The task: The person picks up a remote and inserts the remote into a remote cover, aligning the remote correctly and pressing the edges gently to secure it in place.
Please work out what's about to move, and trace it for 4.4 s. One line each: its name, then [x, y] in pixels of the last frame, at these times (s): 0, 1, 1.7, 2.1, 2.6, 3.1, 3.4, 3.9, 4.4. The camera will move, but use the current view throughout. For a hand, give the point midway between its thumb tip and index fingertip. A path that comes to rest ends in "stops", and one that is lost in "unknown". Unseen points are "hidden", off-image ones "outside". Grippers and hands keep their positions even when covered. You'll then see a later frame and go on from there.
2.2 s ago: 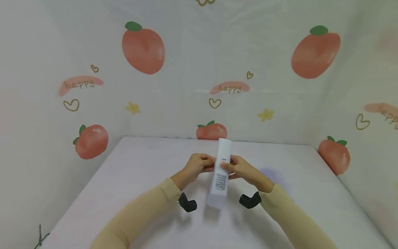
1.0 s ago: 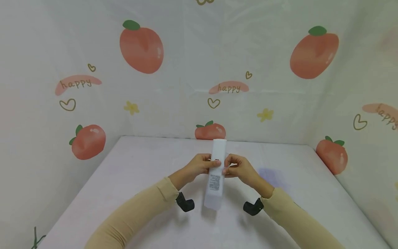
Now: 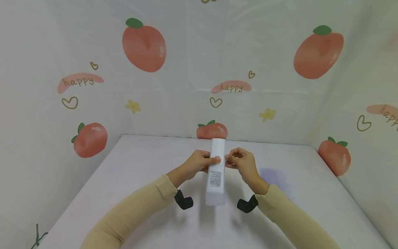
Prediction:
right hand: [226, 157] [222, 160] [219, 164] [217, 165] [216, 164] [219, 155] [219, 159] [222, 167] [222, 171]

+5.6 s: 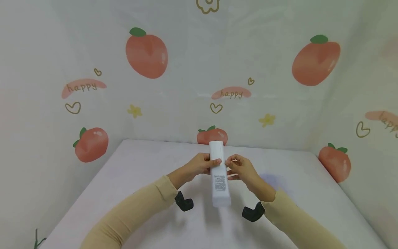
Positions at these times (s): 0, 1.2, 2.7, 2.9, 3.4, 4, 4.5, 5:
white remote in translucent cover: [219, 174] [222, 183] [218, 185] [216, 182] [214, 185] [215, 177] [214, 180] [216, 182]
left hand: [219, 163] [213, 173] [215, 173] [212, 168] [216, 172] [216, 165] stops
right hand: [224, 162] [218, 172] [215, 176] [217, 173] [220, 179] [222, 166] [222, 164] [218, 172]

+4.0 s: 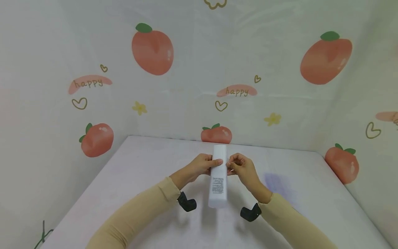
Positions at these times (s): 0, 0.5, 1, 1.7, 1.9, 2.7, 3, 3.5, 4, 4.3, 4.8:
white remote in translucent cover: [219, 176] [218, 179] [220, 180] [225, 179] [225, 181] [227, 182] [225, 182] [228, 179] [228, 177] [223, 176] [220, 179]
left hand: [220, 164] [220, 167] [221, 167] [217, 172] [217, 173] [219, 173] [218, 170] [220, 162] [223, 162] [220, 161] [222, 164]

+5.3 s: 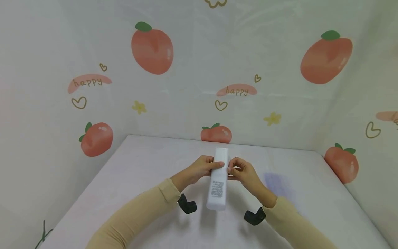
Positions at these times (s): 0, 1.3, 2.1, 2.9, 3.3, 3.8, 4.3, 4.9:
left hand: [222, 165] [216, 161] [215, 168] [213, 169] [211, 165] [212, 161] [214, 165] [216, 167]
right hand: [226, 170] [219, 161] [221, 166] [219, 165] [217, 166] [217, 167] [218, 167] [220, 170]

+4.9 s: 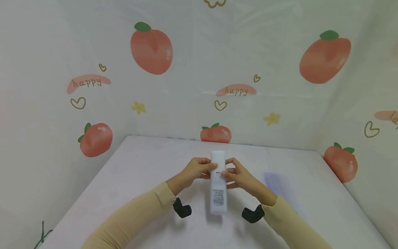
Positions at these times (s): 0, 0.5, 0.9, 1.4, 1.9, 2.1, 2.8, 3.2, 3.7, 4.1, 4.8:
left hand: [215, 167] [216, 165] [219, 165] [222, 163] [221, 162] [219, 161] [220, 164] [214, 164] [216, 175] [217, 173] [216, 167]
right hand: [220, 170] [221, 169] [221, 170] [227, 161] [226, 162] [225, 163] [223, 166] [226, 165] [224, 165] stops

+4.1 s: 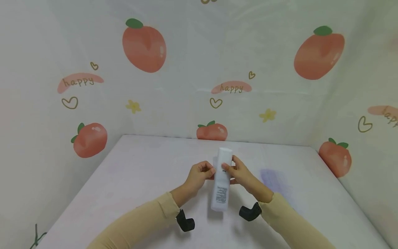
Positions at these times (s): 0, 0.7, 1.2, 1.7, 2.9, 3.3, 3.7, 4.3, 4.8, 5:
white remote in translucent cover: [222, 179] [221, 178] [222, 176] [220, 178] [215, 174] [217, 174] [216, 173] [214, 174] [215, 178] [218, 177]
left hand: [213, 172] [212, 166] [217, 166] [216, 161] [215, 160] [217, 161] [216, 159] [214, 161] [216, 165] [212, 160]

